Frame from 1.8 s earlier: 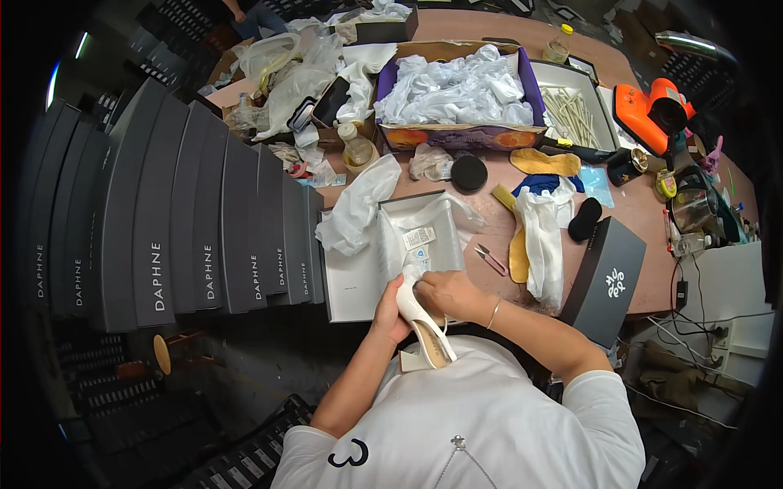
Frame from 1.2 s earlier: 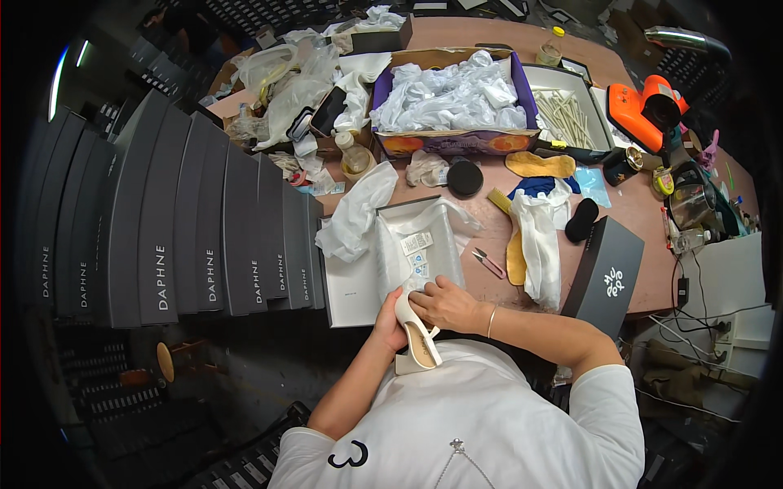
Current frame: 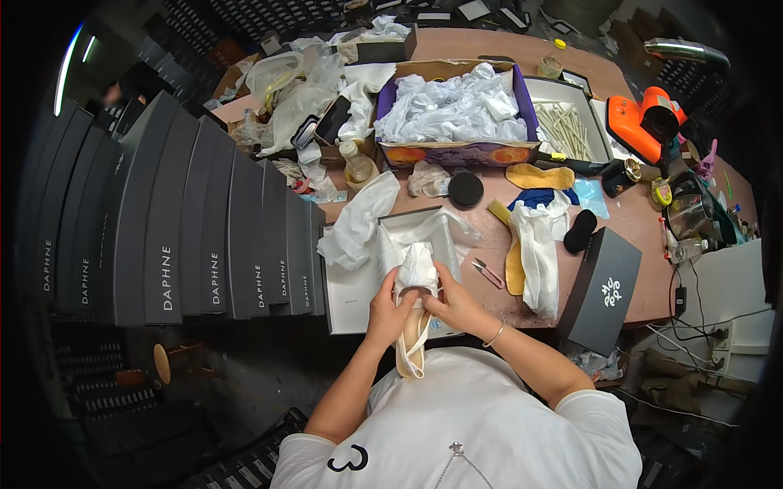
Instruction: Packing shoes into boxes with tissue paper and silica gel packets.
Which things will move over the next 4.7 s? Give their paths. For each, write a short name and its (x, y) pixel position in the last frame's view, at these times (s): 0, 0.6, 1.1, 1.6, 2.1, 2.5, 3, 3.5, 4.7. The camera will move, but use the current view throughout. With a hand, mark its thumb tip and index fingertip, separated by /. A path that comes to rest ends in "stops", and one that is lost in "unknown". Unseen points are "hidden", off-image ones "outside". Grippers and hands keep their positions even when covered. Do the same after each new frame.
white slingback heeled shoe: (414, 323) (410, 333) (418, 328) (428, 337) (429, 335) (425, 339) (428, 336) (414, 334) (403, 335)
white tissue toe wrap: (417, 268) (413, 289) (409, 291) (416, 305) (409, 297) (411, 304) (412, 290) (397, 279) (421, 241)
left hand: (414, 290)/(402, 270) (414, 310)/(411, 295) (407, 290)/(412, 273) (405, 287)/(430, 289) (399, 286)/(425, 288) (396, 286)/(421, 286) (402, 282)/(427, 285) (385, 279)/(407, 280) (382, 297)/(411, 300)
right hand: (424, 300)/(431, 265) (423, 317)/(423, 273) (423, 286)/(415, 271) (437, 310)/(428, 300) (430, 316)/(414, 296) (431, 315)/(424, 297) (425, 306)/(419, 296) (417, 312)/(417, 301) (432, 255)/(439, 251)

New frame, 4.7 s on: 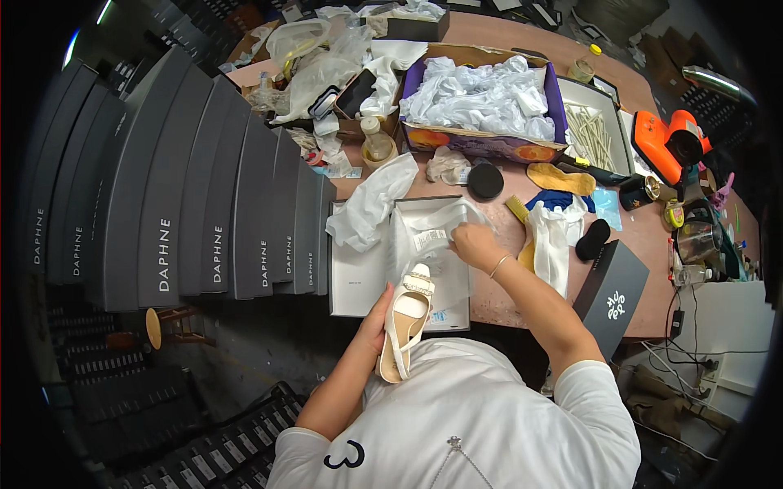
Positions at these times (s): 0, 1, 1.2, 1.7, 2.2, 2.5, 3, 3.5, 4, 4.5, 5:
white slingback heeled shoe: (406, 324) (408, 321) (395, 309) (412, 296) (412, 311) (409, 311) (414, 308) (427, 313) (390, 289) (373, 284) (385, 283)
white tissue toe wrap: (438, 230) (428, 247) stops
white toe shaper insert: (411, 307) (414, 290) (429, 271) (426, 224) stops
left hand: (389, 283)/(418, 288) (390, 285)/(410, 282) (371, 284)/(400, 280) (385, 284)/(405, 275) (380, 248)/(390, 250) (375, 252)/(385, 248) (392, 242)/(411, 244) (387, 262)/(404, 259) (354, 267)/(382, 256) (354, 252)/(383, 242) (364, 253)/(395, 243)
right hand: (444, 244)/(452, 241) (416, 307)/(416, 297) (439, 290)/(436, 274) (387, 284)/(399, 281) (379, 291)/(390, 291) (381, 311)/(392, 303) (412, 278)/(396, 238) (395, 272)/(390, 262) (427, 241)/(424, 226) (422, 240)/(415, 235) (431, 253)/(421, 251)

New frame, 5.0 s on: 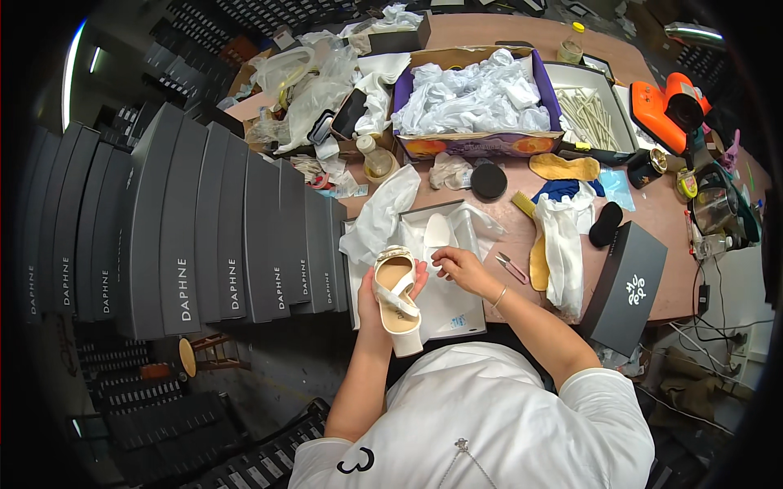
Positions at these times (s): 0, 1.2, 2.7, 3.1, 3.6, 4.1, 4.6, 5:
white slingback heeled shoe: (396, 296) (404, 327) (389, 317) (400, 309) (373, 272) stops
white slingback heeled shoe: hidden hidden hidden hidden hidden hidden (526, 257) (438, 294)
white fabric shoe bag: (563, 254) (563, 254) (563, 254) (563, 254) (541, 255) (444, 313) (336, 237) (399, 253)
white tissue toe wrap: hidden hidden hidden hidden hidden hidden (487, 224) (410, 253)
left hand: (374, 268)/(404, 255) (375, 306)/(406, 297) (382, 296)/(437, 302) (393, 298)/(398, 286) (473, 297)/(461, 264) (423, 300)/(435, 297) (382, 263)/(378, 251) (399, 267)/(446, 262)
right hand: (443, 261)/(433, 259) (442, 240)/(441, 238) (424, 384)/(417, 366) (489, 300)/(495, 284) (545, 268)/(547, 246) (498, 288)/(488, 254) (542, 284)/(549, 250) (489, 295)/(480, 283)

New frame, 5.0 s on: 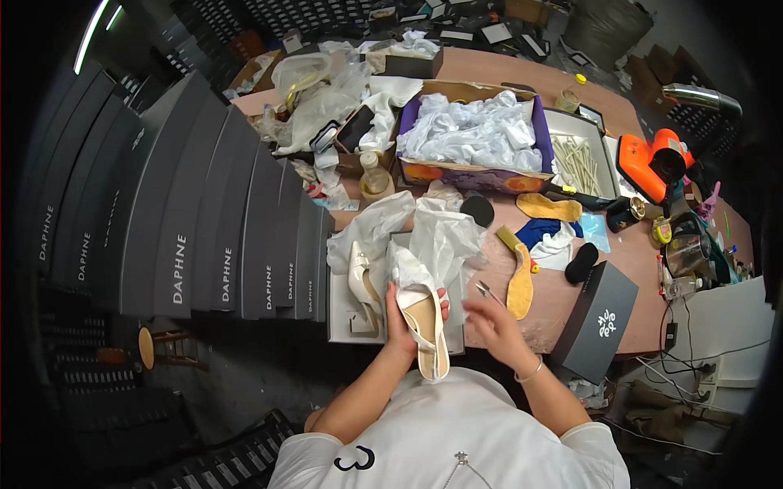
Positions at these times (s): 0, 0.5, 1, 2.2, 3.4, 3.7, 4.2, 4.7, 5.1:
white slingback heeled shoe: (421, 313) (436, 344) hidden (400, 336) (389, 328) (398, 320) (406, 332) (410, 332) (414, 337)
white tissue toe wrap: (409, 267) (412, 306) (396, 290) (395, 291) (424, 294) stops
left hand: (387, 283)/(431, 283) (402, 305)/(430, 306) unknown
right hand: (473, 316)/(465, 304) (430, 319)/(427, 312) (413, 314)/(413, 308) (419, 313)/(412, 309) (436, 305)/(434, 293) (384, 322)/(389, 313) (376, 324)/(386, 316) (429, 322)/(417, 327) (399, 318)/(398, 309)

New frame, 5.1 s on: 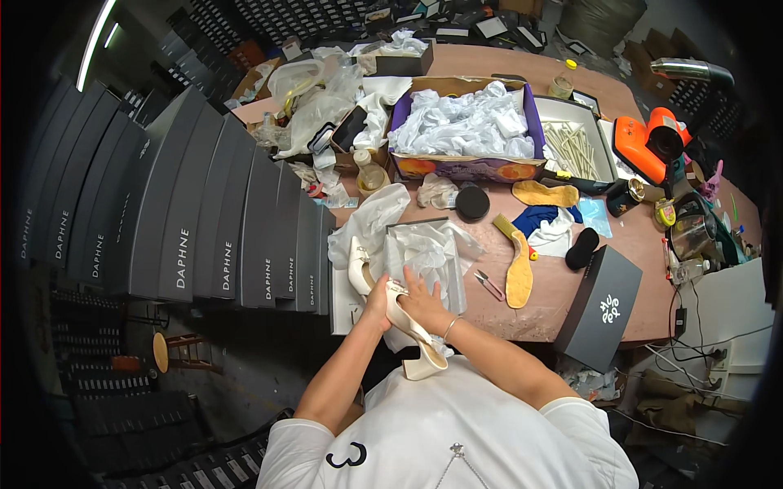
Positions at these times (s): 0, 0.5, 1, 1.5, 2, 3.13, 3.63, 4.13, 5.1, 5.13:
white slingback heeled shoe: (414, 328) (401, 329) (381, 319) (390, 331) (389, 320) (414, 287) (400, 285) (401, 288) (380, 315) (380, 315)
white toe shaper insert: (409, 264) (409, 264) (409, 264) (411, 271) (373, 305) (384, 274) (379, 268) (384, 273) (364, 291) (364, 292)
left hand: (385, 273)/(400, 281) (367, 271)/(386, 275) (359, 278)/(384, 276) (358, 295)/(396, 292) (354, 300)/(387, 290) (413, 276)/(412, 273) (395, 272)/(397, 264) (399, 278)/(400, 271) (363, 300)/(385, 292) (366, 301)/(387, 293)
right hand: (398, 309)/(398, 300) (415, 321)/(406, 315) (426, 316)/(428, 315) (421, 282)/(416, 274) (413, 322)/(402, 301) (440, 324)/(444, 303) (439, 336)/(446, 331) (439, 330)/(433, 319) (424, 290)/(424, 281) (427, 292)/(426, 284)

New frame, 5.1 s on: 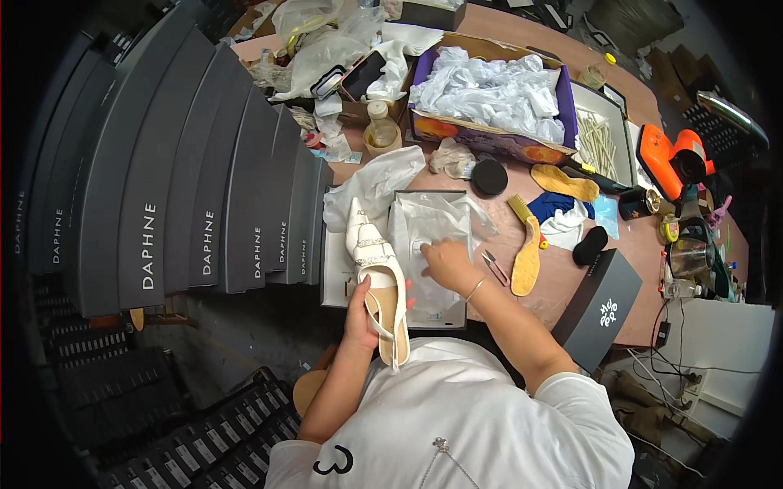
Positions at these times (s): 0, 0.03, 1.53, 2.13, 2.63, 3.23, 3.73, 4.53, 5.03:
white slingback heeled shoe: (382, 293) (383, 293) (402, 306) (418, 304) (416, 283) (427, 291) (408, 303) (380, 277) (372, 283)
yellowish cleaning rag: (526, 262) (526, 262) (526, 262) (536, 244) (503, 247) (463, 307) (451, 290) (377, 113) (453, 154)
clear plastic bottle with white cap: (380, 127) (380, 127) (380, 127) (380, 127) (380, 127) (380, 127) (380, 127) (379, 130) (449, 117)
left hand: (366, 275)/(389, 266) (368, 277)/(391, 267) (406, 284)/(440, 284) (402, 308)/(412, 251) (389, 269)/(434, 255) (395, 284)/(447, 275) (401, 280)/(425, 266) (361, 242)/(393, 241) (354, 247)/(388, 240)
right hand: (428, 265)/(429, 256) (430, 268)/(430, 258) (418, 285)/(420, 260) (539, 240)/(534, 234) (537, 243)/(526, 228) (466, 304)/(447, 285) (438, 285)/(435, 277) (376, 128)/(374, 106) (482, 118)/(489, 113)

